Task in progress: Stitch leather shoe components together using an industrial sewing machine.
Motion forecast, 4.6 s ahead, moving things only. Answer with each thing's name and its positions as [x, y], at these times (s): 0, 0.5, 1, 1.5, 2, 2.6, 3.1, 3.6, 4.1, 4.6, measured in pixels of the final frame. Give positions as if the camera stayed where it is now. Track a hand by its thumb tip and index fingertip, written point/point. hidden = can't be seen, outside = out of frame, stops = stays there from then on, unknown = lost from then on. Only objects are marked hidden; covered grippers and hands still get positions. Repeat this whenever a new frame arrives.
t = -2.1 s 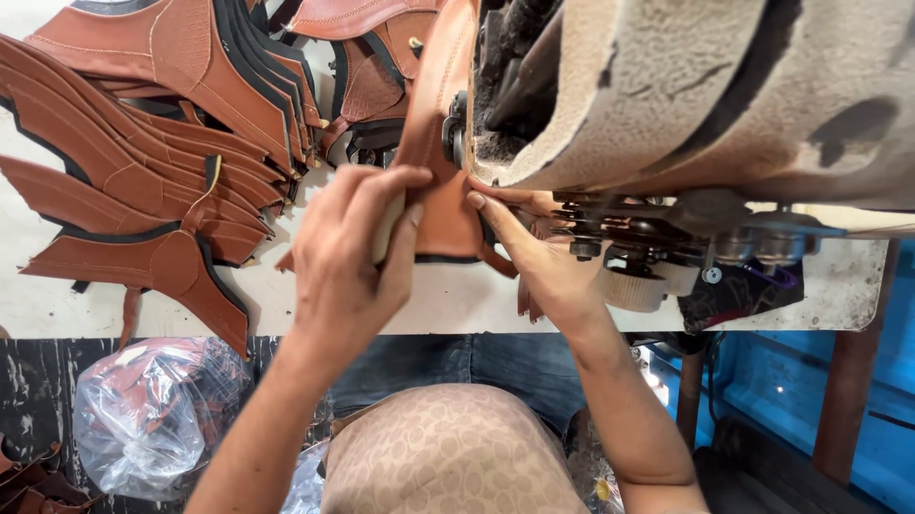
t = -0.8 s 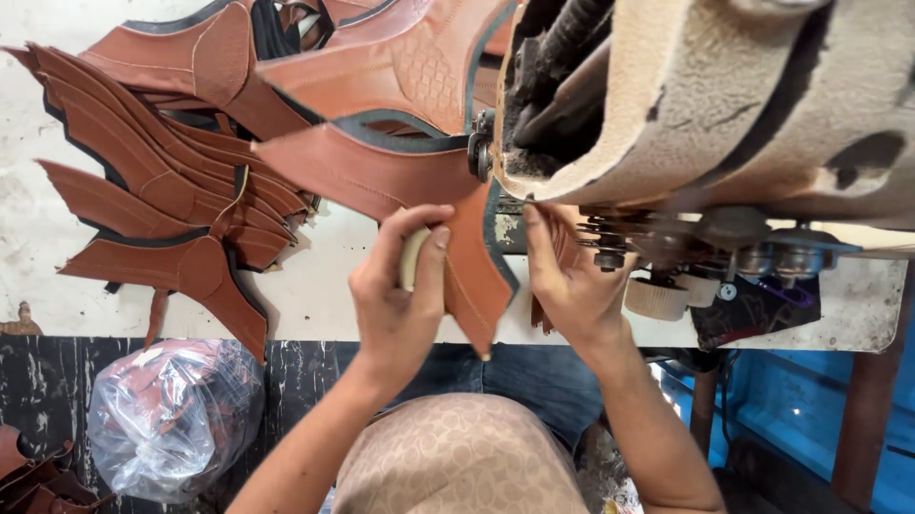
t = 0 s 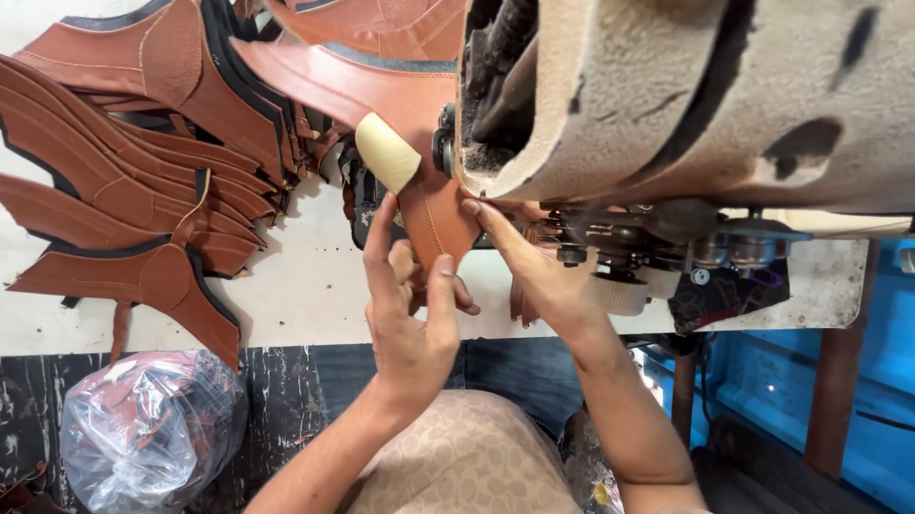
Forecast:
brown leather shoe upper: [415, 136] [437, 77] [430, 52] [430, 52] [430, 52] hidden hidden hidden hidden hidden
brown leather shoe upper: hidden hidden [459, 262] [453, 261] [445, 211] [434, 161] [406, 124] [398, 199] [413, 165] [424, 113]
left hand: [449, 264]/[382, 197] [412, 190]/[389, 114] [453, 259]/[408, 197] [430, 210]/[428, 164] [410, 259]/[417, 227] [408, 161]/[423, 122] [391, 143]/[396, 133] [433, 233]/[426, 215] [466, 276]/[383, 210] [414, 228]/[379, 153]
right hand: [490, 229]/[478, 197] [553, 224]/[568, 196] [486, 254]/[508, 222] [481, 212]/[475, 187] [486, 210]/[477, 193] [479, 214]/[469, 193] [510, 216]/[495, 190] [487, 217]/[482, 190] [483, 218]/[474, 194] [572, 202]/[573, 172]

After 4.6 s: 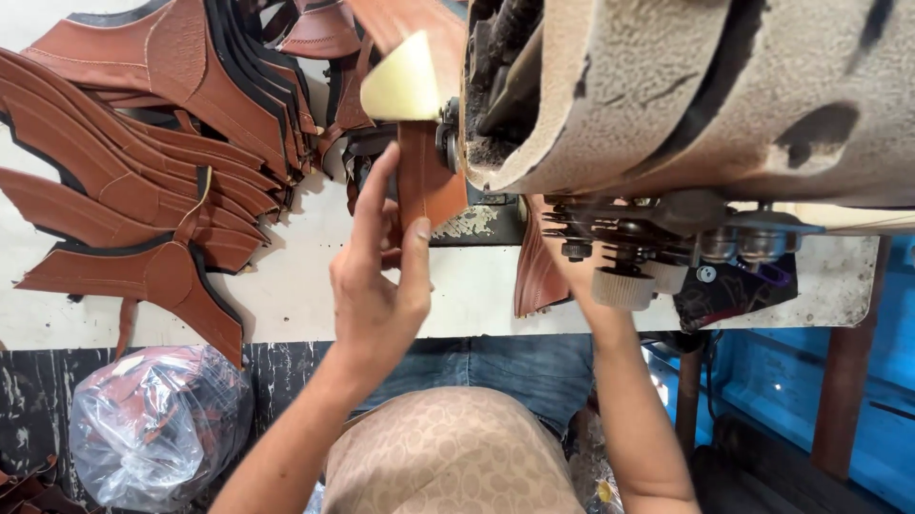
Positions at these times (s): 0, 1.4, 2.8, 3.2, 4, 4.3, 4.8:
brown leather shoe upper: [426, 107] [437, 72] [437, 72] [437, 72] hidden hidden hidden
brown leather shoe upper: hidden [442, 216] [407, 122] [388, 184] [415, 130] [432, 101] [429, 74]
left hand: [416, 224]/[380, 148] [456, 256]/[431, 265] [393, 146]/[397, 135] [414, 215]/[415, 204] [440, 263]/[382, 198] [418, 211]/[386, 132] [430, 219]/[420, 165]
right hand: [576, 199]/[577, 167] [480, 212]/[473, 190] [512, 219]/[495, 199] [495, 208]/[495, 188] [488, 216]/[478, 197] [636, 170]/[594, 162] [564, 267]/[652, 235]

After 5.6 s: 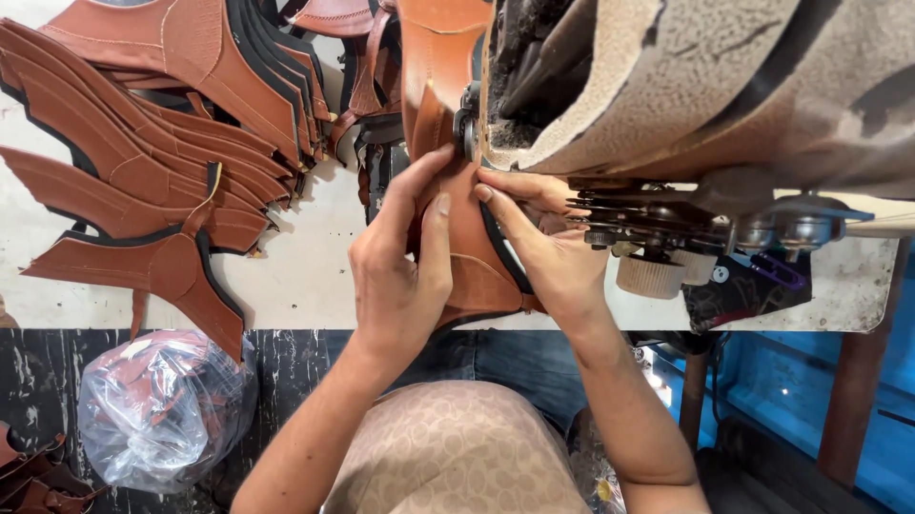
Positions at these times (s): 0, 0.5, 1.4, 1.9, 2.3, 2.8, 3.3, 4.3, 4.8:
brown leather shoe upper: [460, 250] [457, 197] [445, 107] [402, 135] [407, 173] [420, 140] [441, 89] [455, 78] [455, 78]
pile of stitched leather uppers: [357, 57] [357, 57] [357, 57] [357, 57] [357, 57] [357, 57] [357, 57] [424, 35] [450, 26]
left hand: [438, 200]/[440, 148] [428, 244]/[427, 204] [430, 89]/[438, 59] [411, 166]/[407, 152] [434, 220]/[425, 196] [484, 264]/[417, 186] [429, 200]/[397, 117] unknown
right hand: [491, 198]/[489, 172] [497, 192]/[489, 171] [490, 211]/[491, 181] [542, 209]/[531, 178] [486, 204]/[488, 173] [497, 195]/[489, 172] [496, 194]/[486, 172] [576, 204]/[610, 178] [560, 214]/[592, 183]

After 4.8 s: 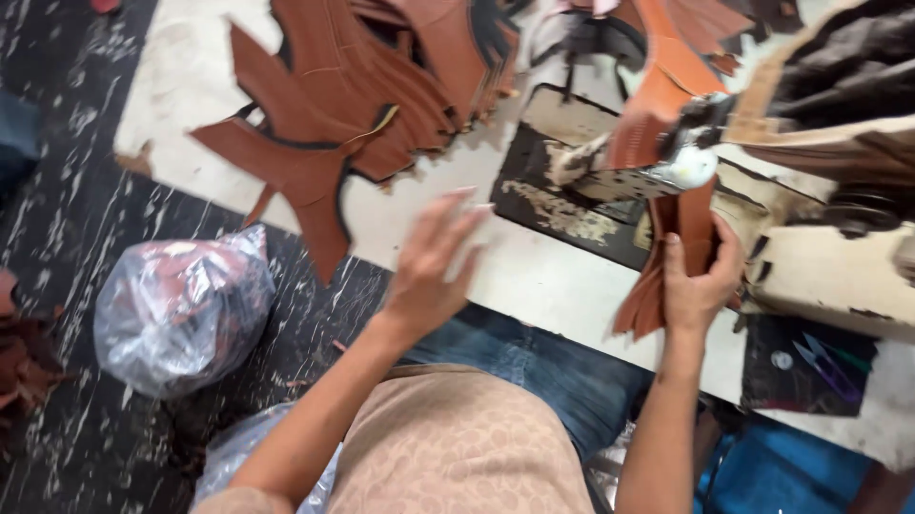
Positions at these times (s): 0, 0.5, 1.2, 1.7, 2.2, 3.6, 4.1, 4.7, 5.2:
brown leather shoe upper: [689, 236] [723, 236] [607, 246] [607, 191] [610, 181] [591, 154] [588, 146] [630, 103] [698, 65]
brown leather shoe upper: [297, 174] [334, 152] [390, 136] stops
left hand: [472, 237]/[476, 199] [412, 202]/[372, 160] [632, 184]/[649, 134] [635, 219]/[618, 207] [610, 191]/[620, 171] [618, 173]/[621, 155] [619, 171]/[649, 104] [613, 180]/[618, 112] [612, 129]/[631, 62]
right hand: [668, 237]/[709, 219] [682, 249]/[730, 236] [666, 201]/[674, 174] [660, 188]/[661, 167] [662, 186]/[658, 169] [679, 200]/[688, 179] [655, 190]/[644, 173] [657, 193]/[659, 172] [614, 240]/[614, 229]

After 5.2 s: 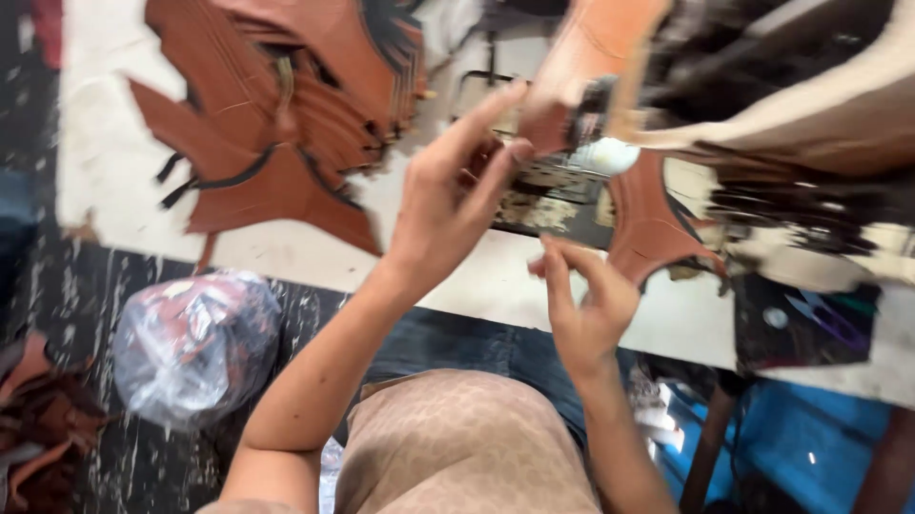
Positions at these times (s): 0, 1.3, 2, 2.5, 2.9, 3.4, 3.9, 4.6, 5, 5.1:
brown leather shoe upper: [586, 57] [618, 64] stops
brown leather shoe upper: [283, 190] [185, 149] hidden hidden hidden hidden hidden hidden hidden hidden
large stack of brown leather uppers: [243, 93] [243, 93] [269, 168] [211, 223] [243, 197] [239, 198] [258, 296] [610, 226] [638, 266] [625, 283]
left hand: [507, 149]/[503, 81] [259, 220]/[249, 172] [325, 225]/[329, 106] [336, 253]/[314, 201] [177, 134]/[152, 137] [278, 217]/[248, 223] [285, 306]/[272, 297] [591, 241]/[557, 209] [565, 270]/[553, 232] [573, 272]/[564, 225]
right hand: [547, 252]/[545, 241] [496, 267]/[495, 258] [492, 272]/[490, 263] [488, 275]/[486, 268] [446, 269]/[448, 246] [299, 247]/[331, 196] [340, 333]/[333, 295] [631, 280]/[641, 260] [601, 213]/[665, 181] [602, 242]/[685, 198]

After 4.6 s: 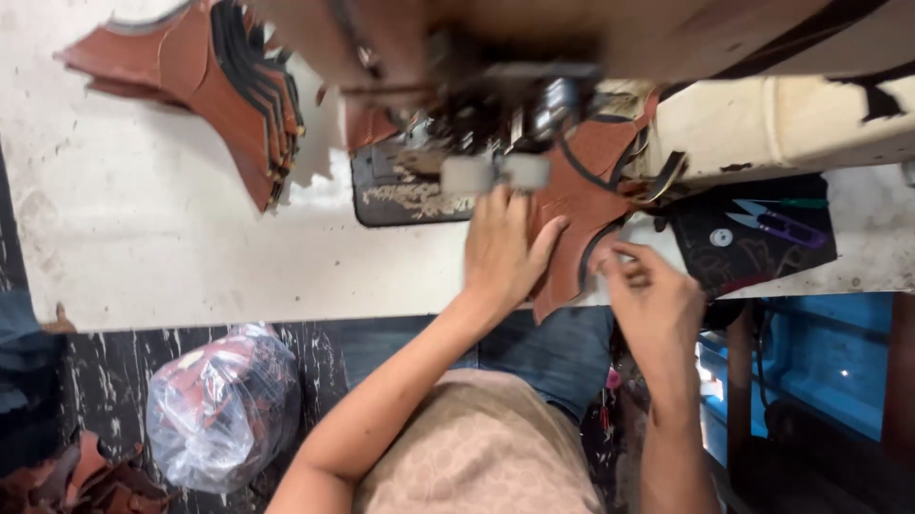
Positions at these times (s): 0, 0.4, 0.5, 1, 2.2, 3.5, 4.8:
brown leather shoe upper: hidden hidden hidden [535, 240] [533, 169] [500, 152] [540, 100]
large stack of brown leather uppers: [575, 207] [601, 248] [589, 265] [607, 277] stops
left hand: [558, 224]/[524, 192] [530, 252]/[518, 213] [537, 253]/[527, 204] [526, 193]/[528, 138] [517, 180]/[525, 162] [514, 176]/[512, 158] [525, 183]/[515, 103]
right hand: [597, 263]/[608, 243] [568, 195]/[630, 164] [569, 225]/[649, 179] [568, 192]/[572, 162] [580, 184]/[576, 163] [598, 187]/[608, 171] [740, 216]/[725, 214]

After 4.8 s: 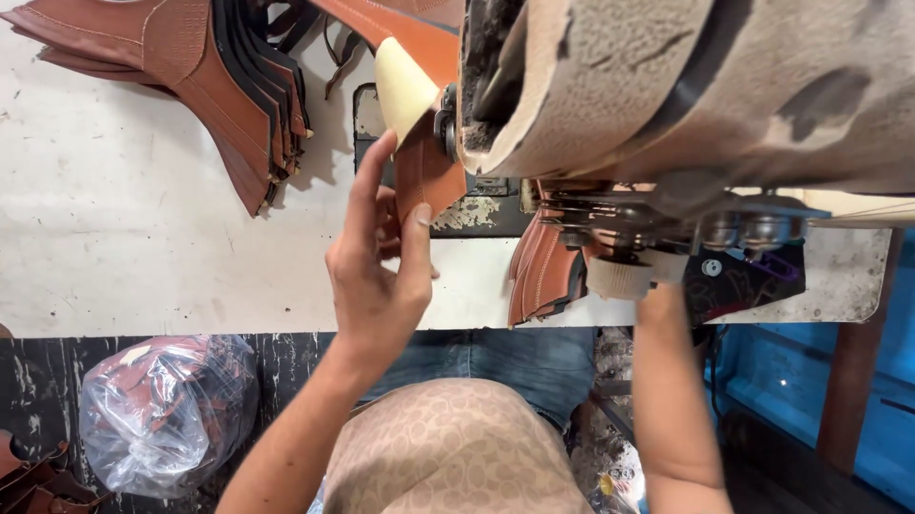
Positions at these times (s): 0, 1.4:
brown leather shoe upper: [425, 121] [415, 51]
left hand: [418, 212]/[383, 135] [462, 225]/[428, 220]
right hand: [664, 201]/[648, 203] [475, 203]/[469, 180]

